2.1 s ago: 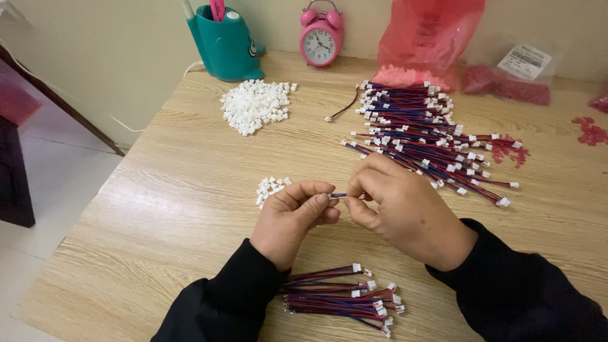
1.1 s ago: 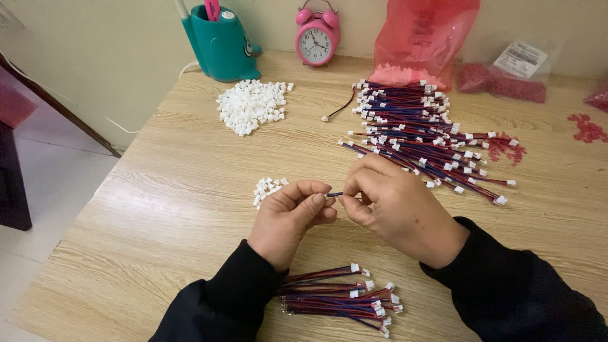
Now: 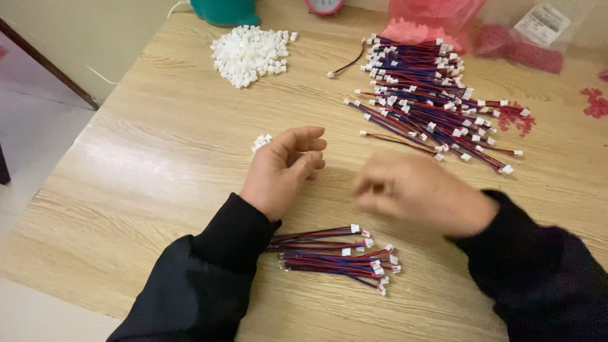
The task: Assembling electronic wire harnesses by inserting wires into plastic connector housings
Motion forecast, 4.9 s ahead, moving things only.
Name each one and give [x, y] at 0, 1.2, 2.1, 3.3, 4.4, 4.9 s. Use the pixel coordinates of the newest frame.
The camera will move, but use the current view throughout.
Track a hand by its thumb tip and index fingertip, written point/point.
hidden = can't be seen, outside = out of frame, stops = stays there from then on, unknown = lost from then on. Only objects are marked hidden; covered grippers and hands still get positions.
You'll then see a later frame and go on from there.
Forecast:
red and blue wire harness: hidden [379, 174] [374, 166] [362, 168] [352, 174] [358, 172]
left hand: [319, 157]/[321, 133] [387, 190]/[388, 171] [326, 175]/[328, 174] [340, 169]/[341, 173] [288, 134]/[283, 135] [296, 141]/[291, 135]
right hand: [354, 203]/[358, 193] [396, 169]/[383, 165] [433, 141]/[425, 121] [361, 163]/[361, 167] [344, 164]/[353, 179] [349, 161]/[359, 178]

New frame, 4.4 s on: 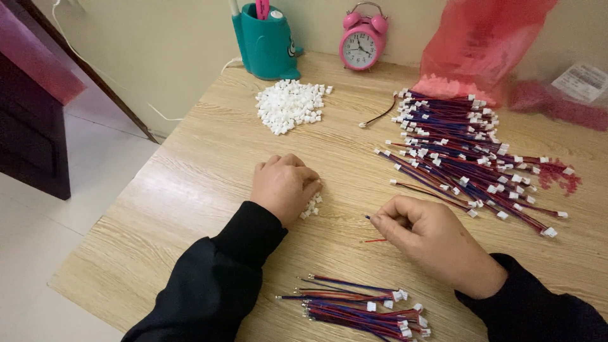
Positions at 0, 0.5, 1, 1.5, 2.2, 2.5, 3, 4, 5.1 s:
red and blue wire harness: [382, 230] [390, 232] [408, 236] [397, 230] [399, 230] [398, 230] [399, 231] [396, 233] [392, 214]
left hand: [320, 183]/[315, 183] [328, 193]/[324, 186] [372, 222]/[367, 203] [365, 217]/[370, 202] [370, 221]/[372, 214] [371, 219]/[371, 214] [364, 219]/[367, 209] [372, 218]/[374, 211] [361, 210]/[367, 204]
right hand: [374, 219]/[383, 235] [380, 220]/[389, 237] [396, 222]/[407, 240] [389, 217]/[401, 234] [392, 219]/[402, 234] [391, 220]/[397, 231] [393, 221]/[400, 235] [393, 221]/[395, 225] [390, 219]/[395, 225]

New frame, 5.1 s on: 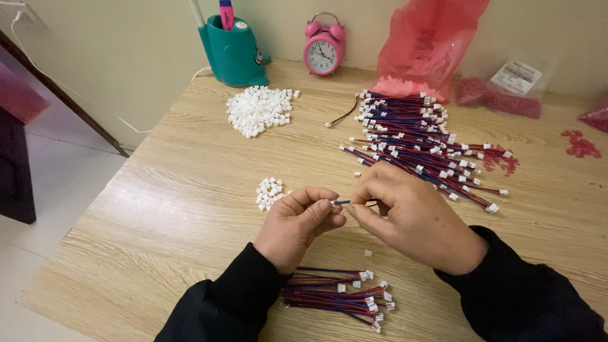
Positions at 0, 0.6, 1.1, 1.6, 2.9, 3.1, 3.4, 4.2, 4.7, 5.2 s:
red and blue wire harness: [351, 202] [354, 204] [350, 208] hidden [384, 193] stops
red and blue wire harness: hidden hidden hidden hidden [343, 252] [374, 249] [378, 226] [355, 228] [355, 231] [358, 227]
white plastic connector housing: [333, 203] [334, 205] [337, 207] hidden [373, 190] stops
left hand: [327, 203]/[333, 197] [328, 204]/[335, 198] [332, 205]/[337, 200] [314, 220]/[316, 203] [349, 270]/[342, 234] [367, 250]/[369, 241] [345, 233]/[351, 228] [336, 233]/[338, 224] [340, 231]/[341, 226] [344, 231]/[344, 229]
right hand: [349, 206]/[354, 212] [357, 208]/[366, 214] [345, 212]/[356, 217] [375, 209]/[376, 206] [376, 259]/[374, 251] [391, 260]/[383, 249] [424, 232]/[410, 220] [365, 228]/[365, 233] [362, 230]/[362, 238] [365, 226]/[360, 224]

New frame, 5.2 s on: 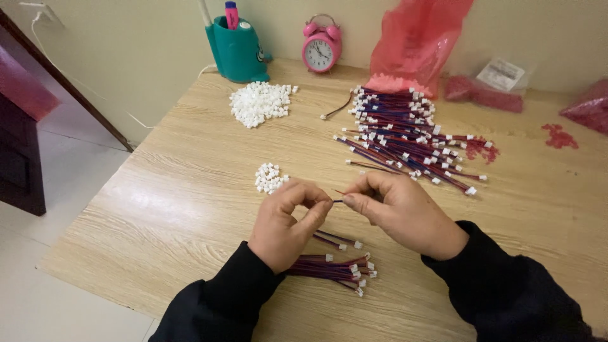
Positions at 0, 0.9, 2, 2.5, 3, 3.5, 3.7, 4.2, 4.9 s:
red and blue wire harness: [342, 199] [354, 204] [355, 198] [353, 198] [354, 202] [353, 200] [353, 201] [353, 200] [347, 191]
left hand: [330, 202]/[330, 200] [325, 207]/[323, 204] [333, 197]/[338, 192] [333, 200]/[337, 193] [337, 201]/[340, 194] [337, 200]/[338, 194] [336, 201]/[338, 194] [336, 203]/[341, 201] [329, 194]/[330, 187]
right hand: [349, 199]/[345, 198] [351, 205]/[351, 209] [357, 198]/[357, 203] [357, 203]/[358, 206] [354, 207]/[355, 210] [353, 204]/[353, 207] [354, 208]/[355, 209] [348, 203]/[354, 210] [346, 200]/[348, 199]

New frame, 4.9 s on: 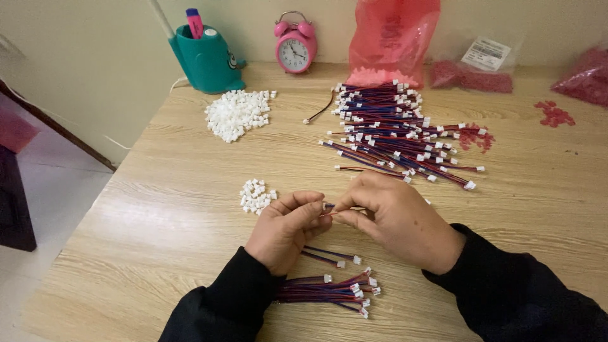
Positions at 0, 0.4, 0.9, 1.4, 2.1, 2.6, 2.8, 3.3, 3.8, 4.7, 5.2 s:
red and blue wire harness: [329, 252] [329, 252] [329, 252] [329, 252] [323, 249] [327, 202] [331, 227] [347, 239] [334, 222] [320, 222] [311, 244]
white plastic connector housing: [324, 205] [324, 207] [326, 208] [329, 209] [346, 192] stops
left hand: [321, 207]/[322, 199] [319, 206]/[320, 194] [320, 208]/[321, 195] [324, 209]/[324, 197] [313, 258]/[315, 245] [314, 255]/[310, 241] [347, 243]/[331, 203] [347, 235]/[349, 244] [300, 228]/[301, 234] [308, 223]/[310, 221] [299, 246]/[301, 250]
right hand: [339, 215]/[341, 214] [343, 209]/[353, 214] [345, 208]/[354, 216] [341, 209]/[349, 218] [342, 244]/[350, 236] [357, 223]/[365, 215] [348, 234]/[356, 230] [351, 246]/[359, 240] [351, 247]/[353, 208] [328, 219]/[332, 232] [312, 248]/[322, 253]

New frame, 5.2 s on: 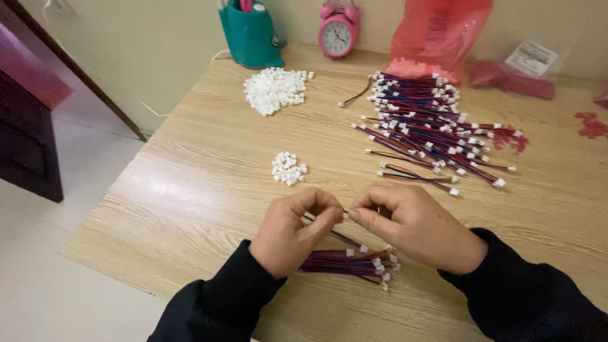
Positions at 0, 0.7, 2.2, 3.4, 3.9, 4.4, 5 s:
red and blue wire harness: [348, 212] [357, 210] [380, 206] [374, 200] [378, 200] [380, 201] [383, 204]
left hand: [336, 212]/[337, 217] [309, 164]/[304, 165] [331, 171]/[340, 172] [352, 192]/[356, 186] [348, 187]/[355, 179] [352, 190]/[358, 182] [357, 193]/[360, 186]
right hand: [350, 215]/[358, 221] [356, 206]/[363, 218] [367, 200]/[372, 208] [365, 194]/[362, 201] [374, 193]/[374, 197] [377, 195]/[375, 198] [381, 196]/[381, 198]

